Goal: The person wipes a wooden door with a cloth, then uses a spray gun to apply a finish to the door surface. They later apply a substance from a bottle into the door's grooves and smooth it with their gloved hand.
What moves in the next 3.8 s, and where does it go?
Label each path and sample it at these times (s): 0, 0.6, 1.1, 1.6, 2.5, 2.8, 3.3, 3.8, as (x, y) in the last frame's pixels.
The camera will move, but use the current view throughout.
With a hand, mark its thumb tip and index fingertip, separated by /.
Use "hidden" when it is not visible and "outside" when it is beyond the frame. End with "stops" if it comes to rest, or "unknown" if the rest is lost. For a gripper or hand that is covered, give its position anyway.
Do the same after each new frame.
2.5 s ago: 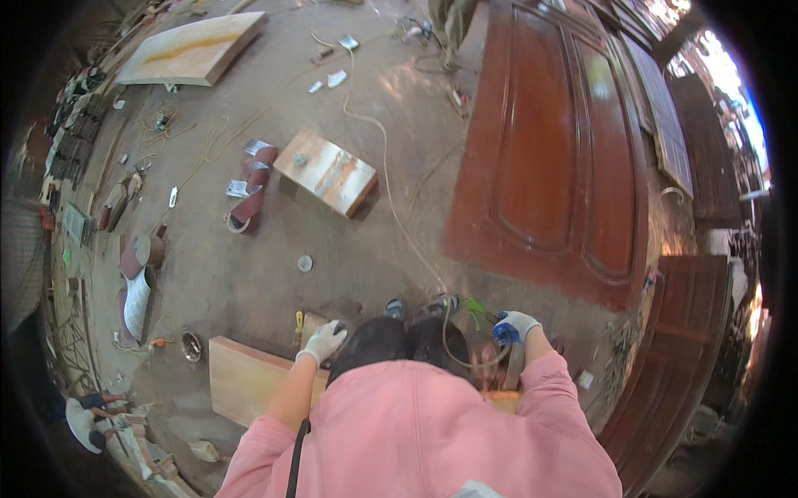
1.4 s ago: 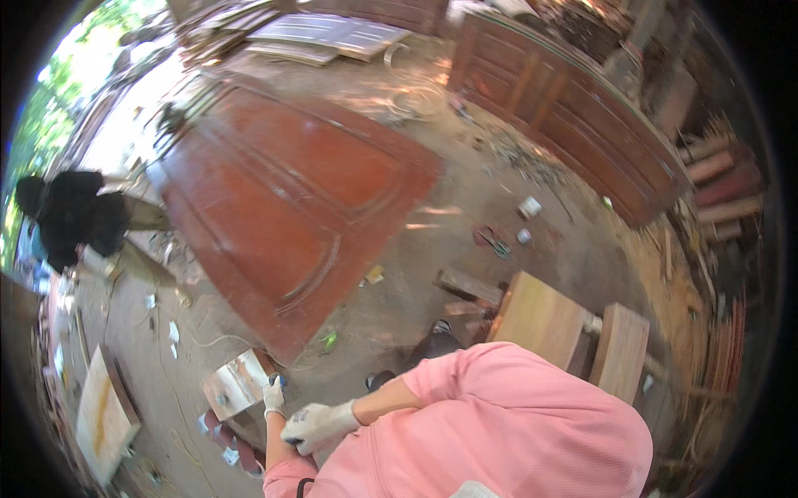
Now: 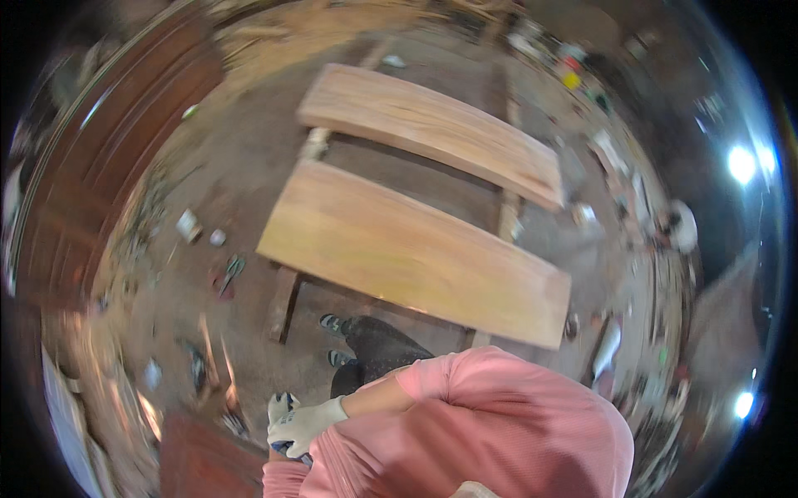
left hand: (283, 391)/(286, 393) (310, 316)/(323, 314) (475, 292)/(476, 300) (484, 289)/(481, 297) (489, 313)/(491, 300) (542, 352)/(546, 352) (579, 358)/(578, 357) (609, 378)/(607, 376)
right hand: (295, 454)/(284, 443) (466, 379)/(469, 372) (497, 393)/(496, 393) (471, 417)/(463, 420) (466, 436)/(459, 437) (524, 459)/(513, 461) (492, 435)/(483, 434) (539, 425)/(531, 423)

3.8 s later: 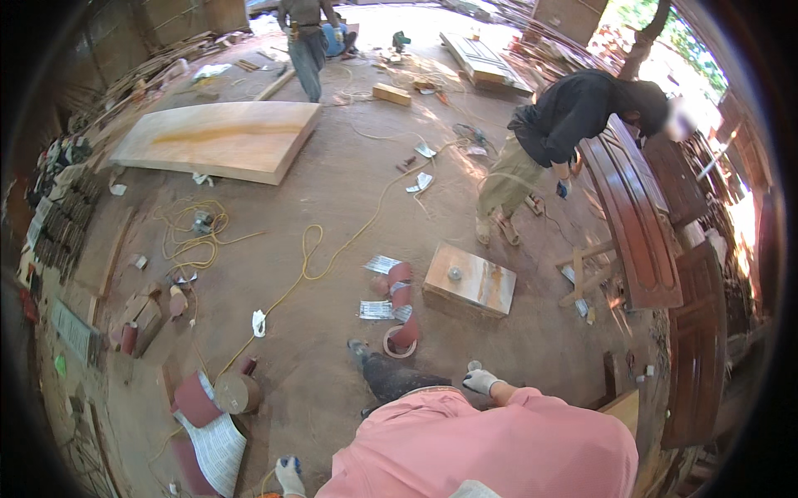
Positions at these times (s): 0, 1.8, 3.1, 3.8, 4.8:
white glue bottle with red cap: hidden hidden hidden (507, 50) (516, 70)
left hand: (290, 457)/(292, 458) (309, 170)/(308, 174) (394, 59)/(393, 63) (446, 70)/(439, 72) (500, 95)/(495, 94)
right hand: (461, 383)/(462, 381) (392, 183)/(394, 189) (424, 108)/(425, 114) (508, 80)/(517, 86) (533, 76)/(543, 77)

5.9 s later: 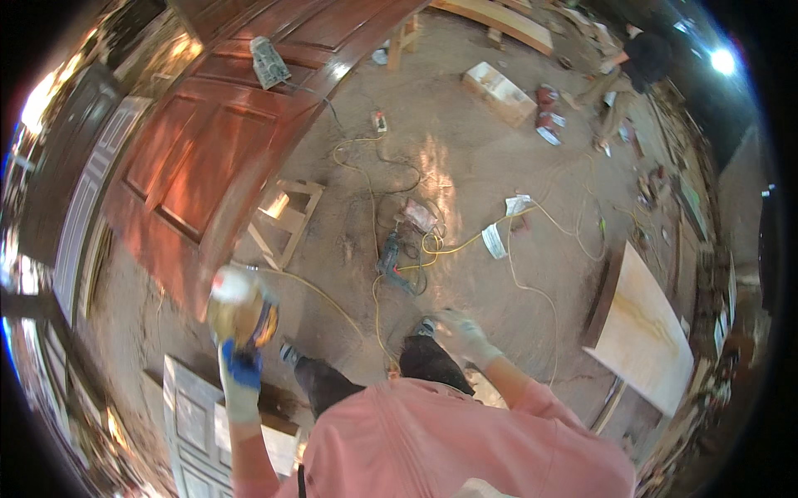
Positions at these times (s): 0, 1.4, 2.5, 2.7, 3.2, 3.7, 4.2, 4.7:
round metal tin of wood powder: (243, 319) (483, 2) outside outside outside outside hidden hidden
white glue bottle with red cap: (232, 286) outside outside outside outside outside outside outside
left hand: (226, 339)/(234, 331) (451, 17)/(458, 24) outside outside outside outside outside outside
right hand: (435, 333)/(435, 316) (555, 131)/(554, 138) outside outside outside outside outside outside

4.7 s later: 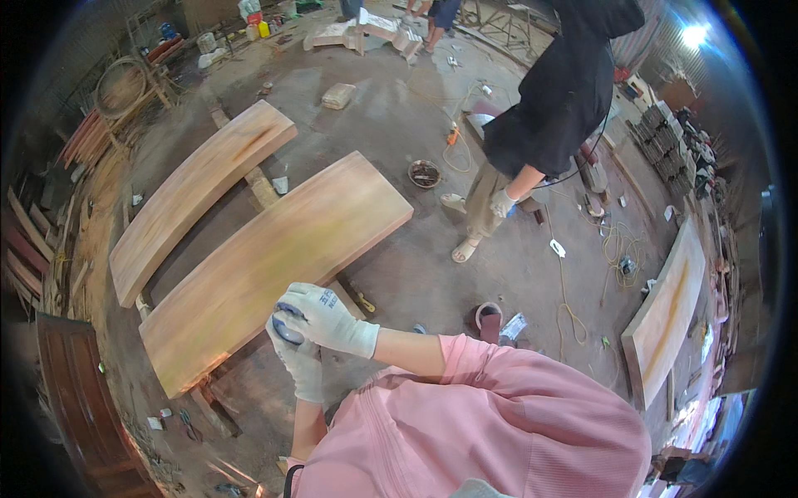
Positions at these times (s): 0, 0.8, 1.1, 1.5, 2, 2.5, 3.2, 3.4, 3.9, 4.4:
white glue bottle with red cap: (288, 327) (399, 151) (370, 104) (384, 57) (396, 23) (404, 3) (465, 23) (480, 45) (478, 81) (457, 80)
left hand: (318, 324)/(282, 310) (404, 169)/(410, 150) (380, 114)/(379, 104) (343, 81)/(333, 82) (351, 44)/(342, 40) (400, 5)/(410, 12) (454, 35)/(461, 30) (452, 45)/(455, 45) (470, 83)/(477, 81) (489, 95)/(492, 96)
right hand: (281, 318)/(282, 309) (402, 128)/(391, 132) (372, 86)/(368, 86) (338, 61)/(337, 63) (348, 25)/(347, 28) outside (469, 22)/(470, 24) (481, 44)/(483, 46) (477, 78)/(478, 80) (457, 75)/(456, 78)

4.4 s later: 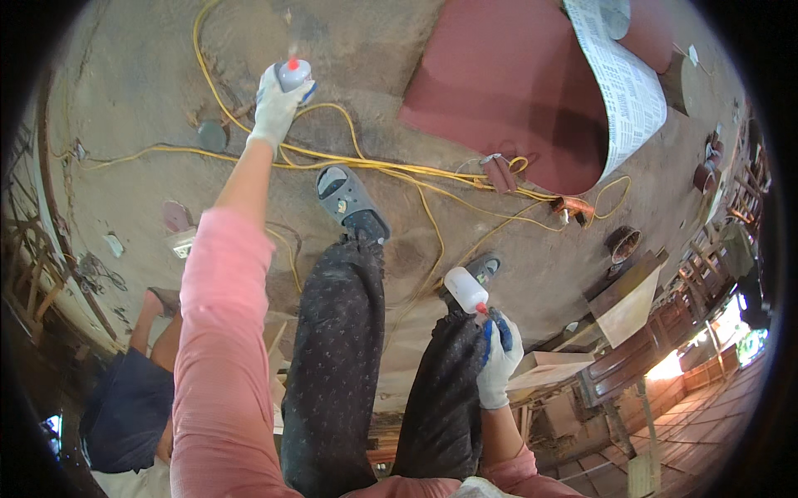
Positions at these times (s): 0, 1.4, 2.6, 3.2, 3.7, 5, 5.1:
white glue bottle with red cap: (466, 290) (659, 403) (721, 326) (726, 326) (733, 303) (730, 288) (730, 288)
white glue bottle with red cap and long nozzle: (293, 76) (645, 381) (750, 270) (744, 274) (733, 284) (721, 308) (722, 308)
left hand: (313, 85)/(290, 66) (656, 358)/(665, 337) (750, 270)/(753, 259) (743, 277)/(745, 265) (732, 285)/(736, 275) (718, 307)/(721, 302) (719, 306)/(723, 301)
right hand: (492, 324)/(494, 313) (660, 403)/(660, 402) (718, 332)/(718, 331) (723, 330)/(723, 330) (733, 305)/(733, 303) (718, 305)/(719, 304) (718, 299)/(720, 296)

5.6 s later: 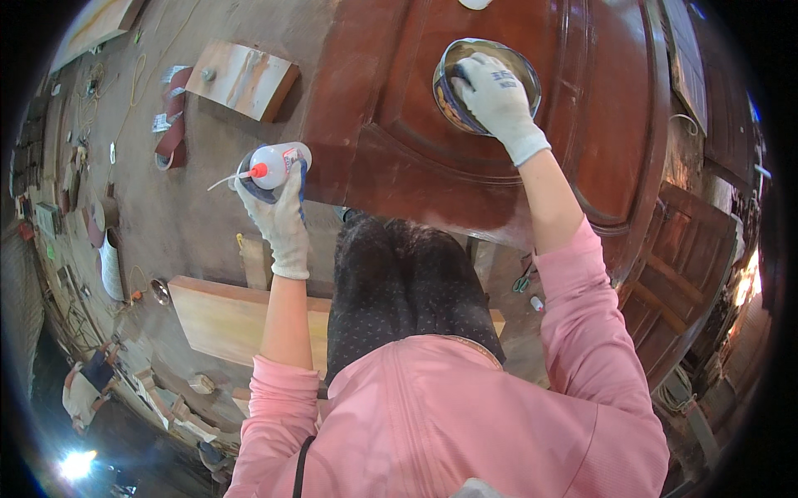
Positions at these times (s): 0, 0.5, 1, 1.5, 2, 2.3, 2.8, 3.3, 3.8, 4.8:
white glue bottle with red cap and long nozzle: (276, 166) (285, 144) (308, 126) (324, 105) (313, 103) (310, 103) (312, 102) (311, 102) stops
left hand: (296, 164)/(257, 154) (314, 141)/(271, 134) (336, 137)/(297, 111) (351, 121)/(317, 89) (338, 116)/(306, 89) (335, 116)/(302, 90) (334, 115)/(300, 89) (333, 114)/(299, 89) stops
right hand: (459, 78)/(461, 72) (370, 171)/(372, 162) (347, 201)/(359, 157) (343, 195)/(373, 151) (334, 200)/(363, 154) (333, 192)/(359, 146) (338, 200)/(360, 156) (337, 183)/(369, 140) (337, 164)/(373, 122) (349, 187)/(377, 144)

